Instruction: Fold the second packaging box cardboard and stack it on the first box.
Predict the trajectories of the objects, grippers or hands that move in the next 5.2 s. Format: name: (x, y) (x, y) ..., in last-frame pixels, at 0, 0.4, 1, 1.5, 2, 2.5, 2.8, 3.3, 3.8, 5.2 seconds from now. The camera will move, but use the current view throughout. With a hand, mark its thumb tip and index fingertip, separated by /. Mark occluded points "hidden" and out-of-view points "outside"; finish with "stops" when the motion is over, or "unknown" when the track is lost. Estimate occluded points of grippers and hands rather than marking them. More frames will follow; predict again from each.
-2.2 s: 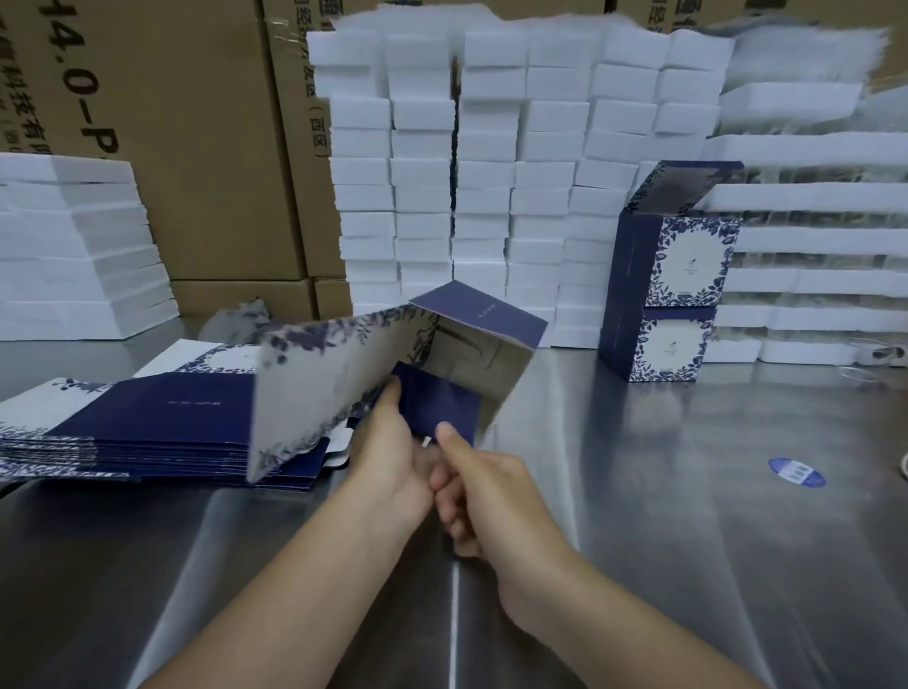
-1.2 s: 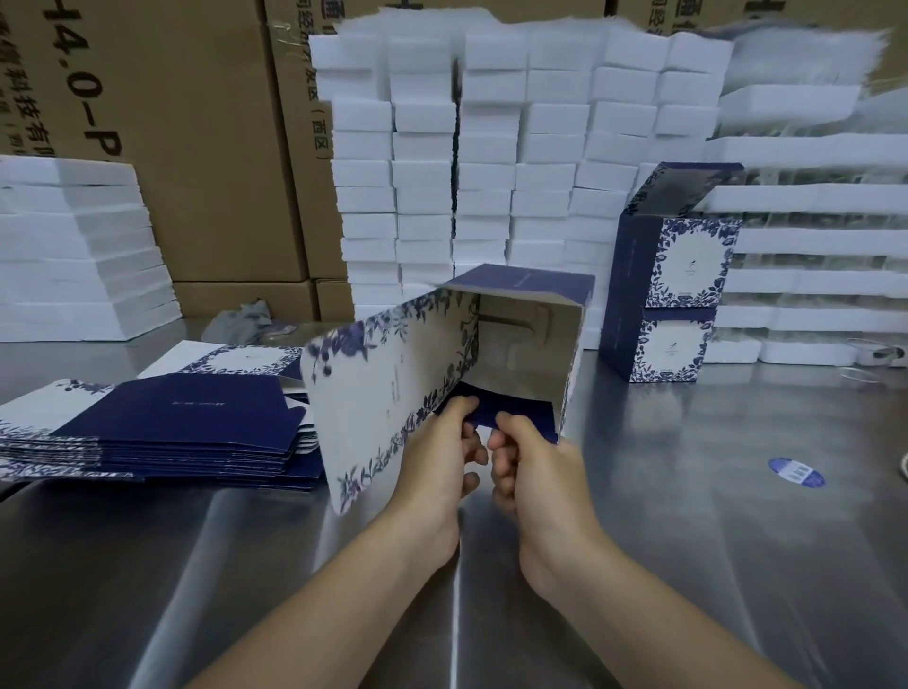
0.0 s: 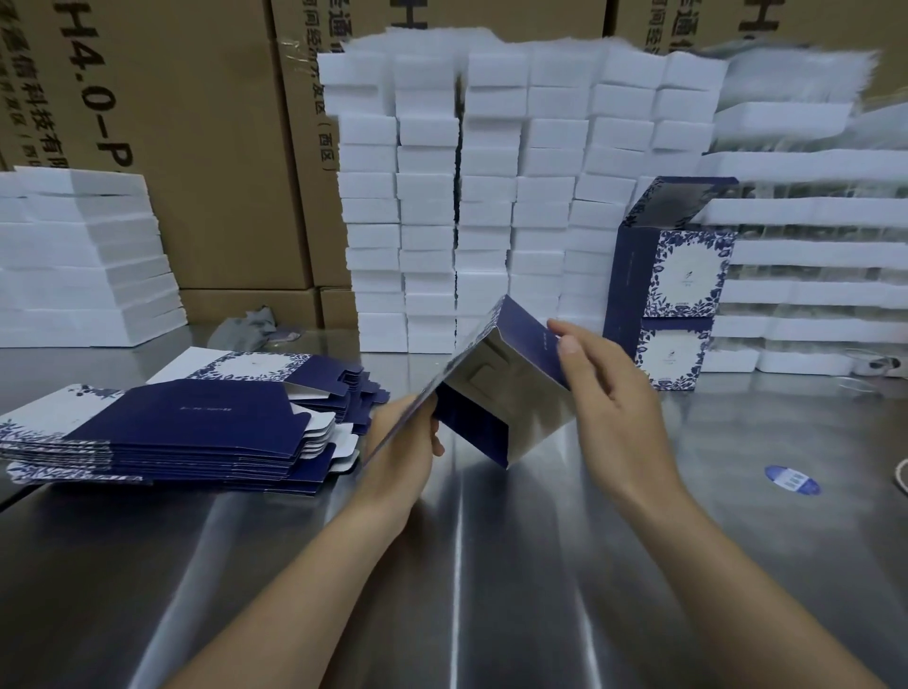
navy and white floral packaging box: (497, 384) (498, 398) (531, 375) (562, 355) (539, 348) (541, 340) (528, 343) (521, 338) (517, 336) (498, 349)
left hand: (430, 391)/(430, 431) (422, 394)/(420, 430) (457, 365)/(446, 368) (525, 405)/(523, 446) (482, 423)/(492, 446) (497, 415)/(500, 444) (485, 403)/(483, 439) (475, 398)/(470, 435) (484, 379)/(414, 333) (491, 410)/(482, 428)
right hand: (569, 340)/(548, 322) (512, 386)/(532, 343) (577, 391)/(578, 422) (577, 401)/(565, 426) (500, 420)/(511, 449) (498, 427)/(509, 450) (528, 421)/(531, 440) (554, 410)/(544, 436) (569, 396)/(590, 419) (498, 410)/(482, 441)

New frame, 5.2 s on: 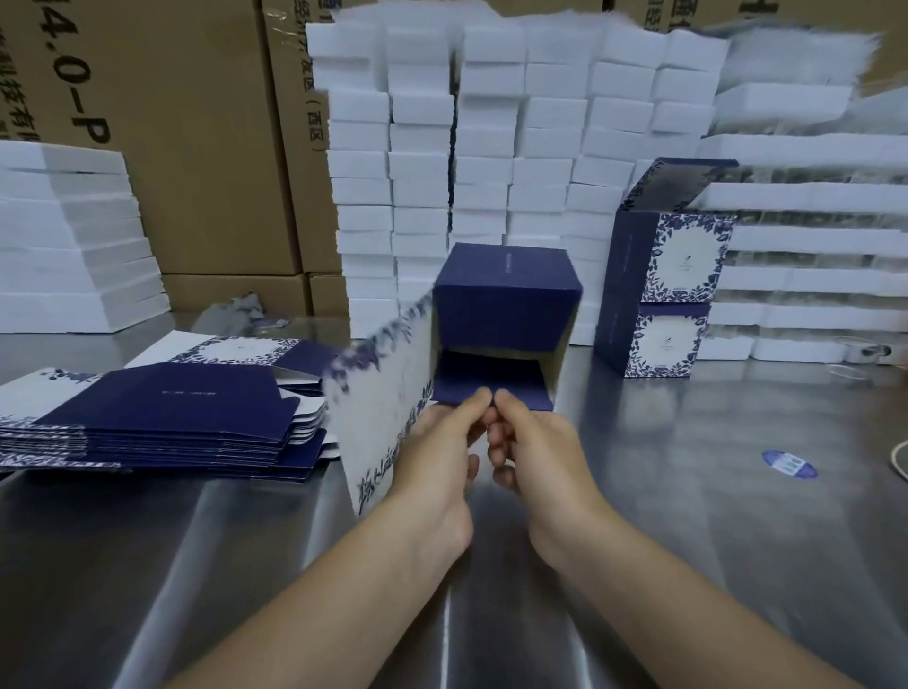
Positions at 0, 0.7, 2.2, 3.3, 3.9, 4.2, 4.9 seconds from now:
navy and white floral packaging box: (497, 330) (492, 313) (497, 403) (491, 416) (490, 416) (491, 415) (492, 405)
left hand: (488, 393)/(480, 412) (444, 379)/(453, 413) (468, 361)/(468, 338) (489, 382)/(493, 368) (483, 381)/(481, 366) (470, 383)/(467, 364) (441, 346)/(463, 348)
right hand: (496, 393)/(480, 425) (509, 392)/(509, 421) (562, 341)/(554, 361) (509, 383)/(502, 369) (518, 376)/(512, 371) (527, 381)/(524, 372) (545, 361)/(537, 360)

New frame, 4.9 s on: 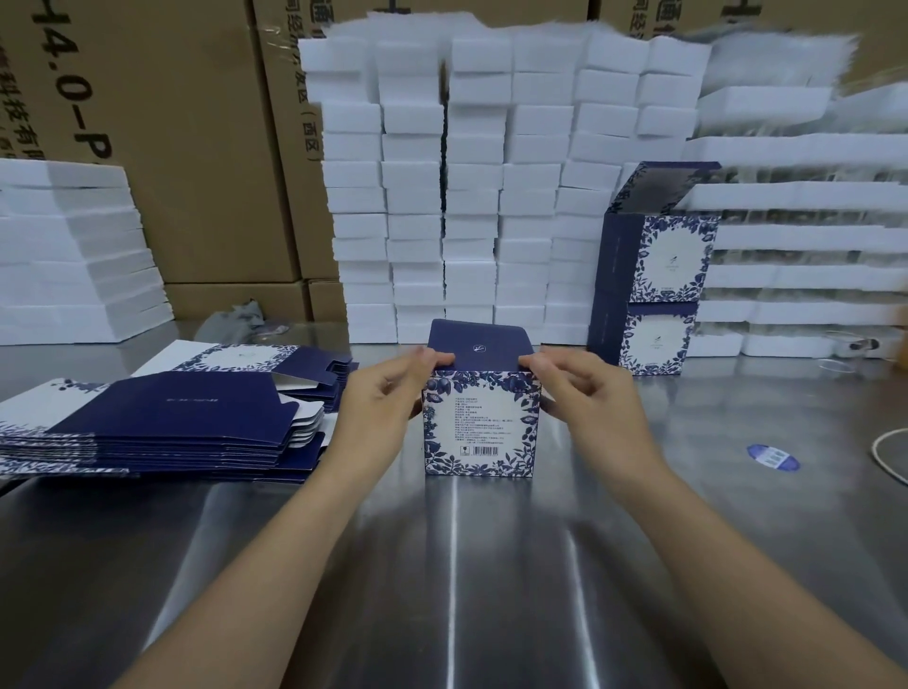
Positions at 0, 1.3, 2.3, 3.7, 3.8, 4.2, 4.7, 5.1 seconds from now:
navy and white floral packaging box: (481, 406) (493, 396) (490, 398) (492, 398) (492, 399) (474, 398) (487, 384) (509, 400)
left hand: (431, 351)/(453, 353) (482, 399)/(485, 360) (475, 390)/(474, 391) (474, 404)/(465, 375) (462, 392)/(453, 354) (429, 370)/(413, 332) (471, 357)/(470, 302) (492, 385)/(504, 344)
right hand: (532, 363)/(523, 362) (504, 393)/(502, 367) (507, 397)/(505, 396) (519, 393)/(524, 379) (518, 388)/(523, 370) (526, 400)/(497, 360) (451, 441)/(472, 327) (471, 443)/(540, 341)

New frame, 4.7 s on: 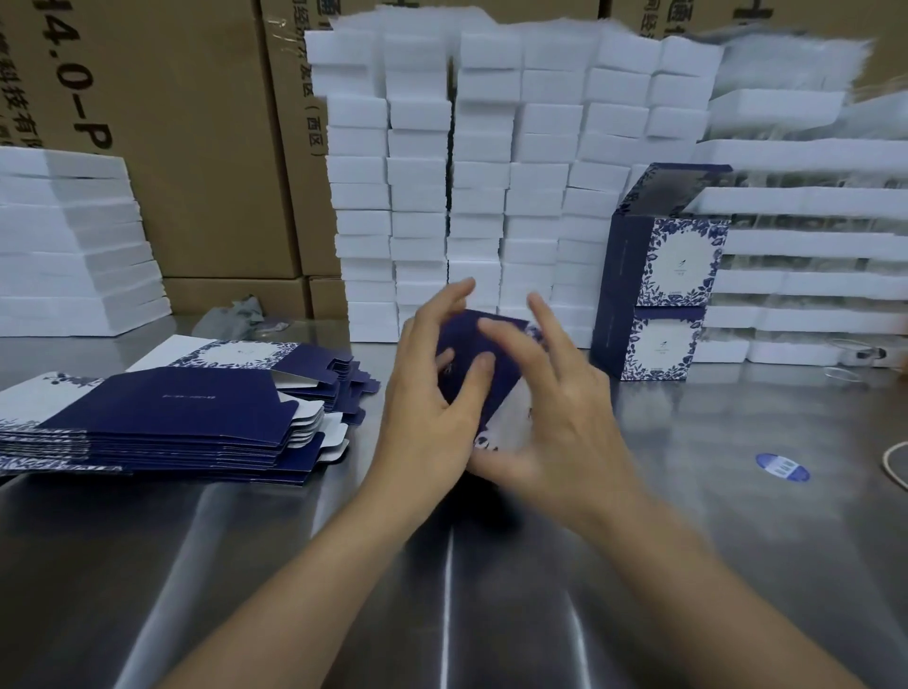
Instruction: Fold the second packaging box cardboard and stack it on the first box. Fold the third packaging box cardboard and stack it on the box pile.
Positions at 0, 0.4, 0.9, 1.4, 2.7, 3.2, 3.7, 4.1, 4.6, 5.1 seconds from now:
navy and white floral packaging box: (491, 386) (512, 404) (703, 18) (684, 182) (678, 169) stops
navy and white floral packaging box: (184, 392) (184, 392) (184, 392) (184, 392) hidden hidden (443, 381) (443, 366) (455, 358) (416, 358)
left hand: (479, 358)/(480, 302) (500, 388)/(513, 346) (449, 391)/(443, 348) (457, 408)/(446, 354) unknown
right hand: (457, 445)/(482, 328) (477, 447)/(549, 343) outside (645, 156)/(732, 102) unknown

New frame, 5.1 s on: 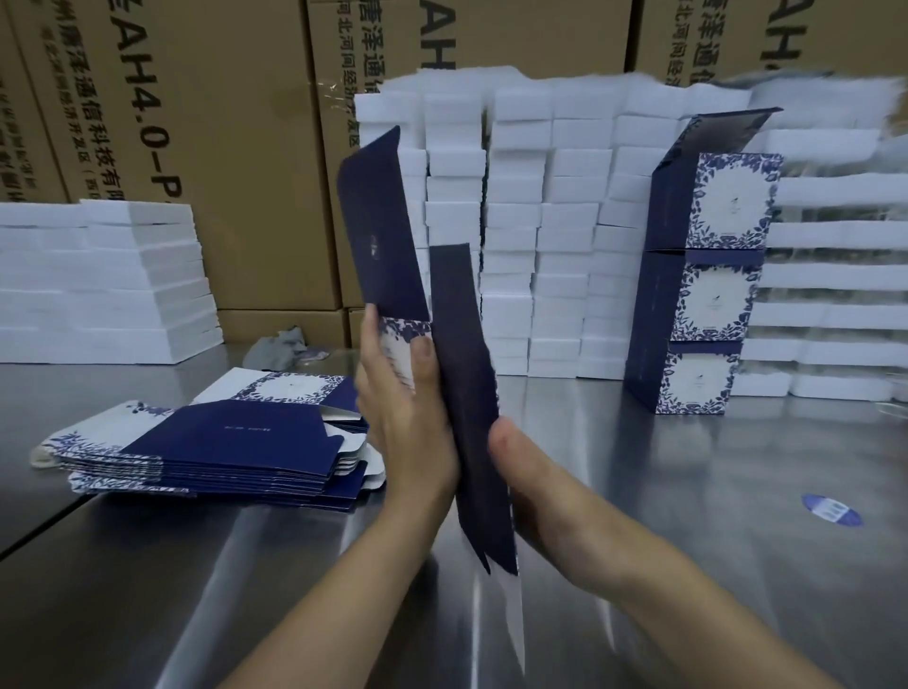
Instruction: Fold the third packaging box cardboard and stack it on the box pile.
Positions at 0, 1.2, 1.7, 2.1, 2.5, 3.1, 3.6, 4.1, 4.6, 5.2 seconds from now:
navy and white floral packaging box: (454, 391) (521, 388) (484, 381) (501, 361) (508, 362) (499, 426) (524, 404) (502, 376) (500, 373) (496, 395)
left hand: (417, 331)/(371, 306) (472, 398)/(473, 382) (436, 384)/(433, 380) (418, 370)/(437, 387) (410, 369)/(435, 392) (404, 369)/(432, 396) (428, 375)/(455, 405) (407, 366)/(437, 396) (405, 370)/(427, 400) (409, 383)/(434, 401)
right hand: (469, 415)/(426, 367) (587, 379)/(567, 379) (585, 391)/(563, 408) (596, 373)/(572, 387) (605, 381)/(583, 388) (583, 385)/(560, 406) (623, 358)/(589, 380) (597, 370)/(566, 394) (590, 386)/(558, 410) (583, 387)/(554, 412)

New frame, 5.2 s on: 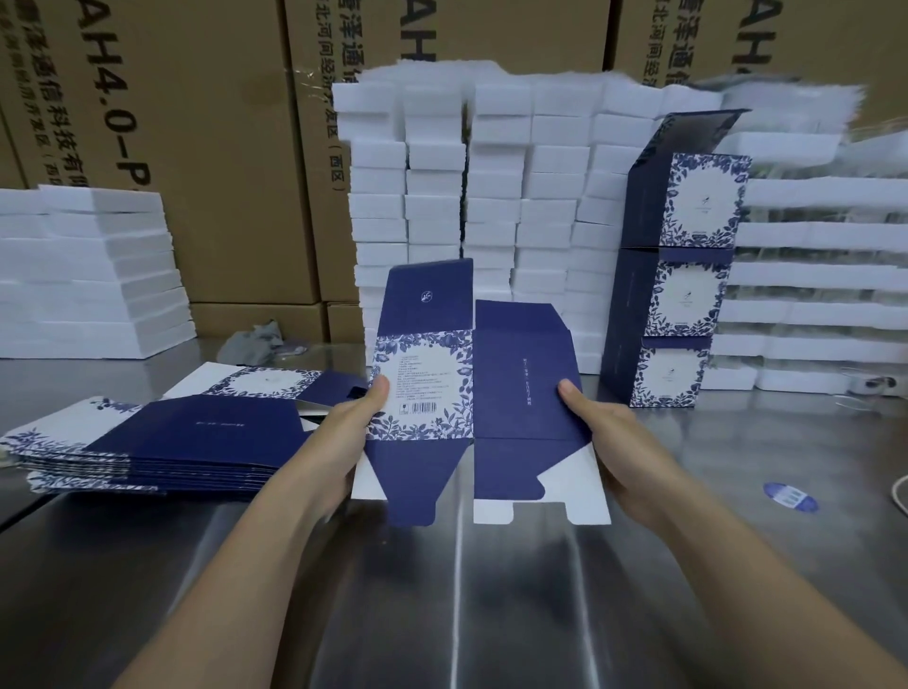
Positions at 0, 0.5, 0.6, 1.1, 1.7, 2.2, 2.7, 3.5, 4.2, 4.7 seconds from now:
navy and white floral packaging box: (474, 389) (468, 432) (474, 436) (493, 427) (470, 375) (470, 392) (483, 399) (494, 402) (483, 371) (504, 368)
left hand: (387, 377)/(412, 395) (373, 371)/(398, 394) (379, 371)/(405, 392) (408, 396)/(431, 406) (419, 375)/(428, 381) (413, 347)/(431, 369) (391, 347)/(419, 377) (420, 473)/(447, 414) (458, 395)/(428, 358) (475, 404)/(455, 363)
right hand: (558, 381)/(531, 405) (554, 388)/(529, 407) (555, 382)/(532, 403) (581, 369)/(553, 395) (497, 437)/(526, 386) (523, 402)/(515, 414) (562, 374)/(545, 388) (553, 474)/(527, 404) (507, 404)/(514, 434) (503, 403)/(483, 437)

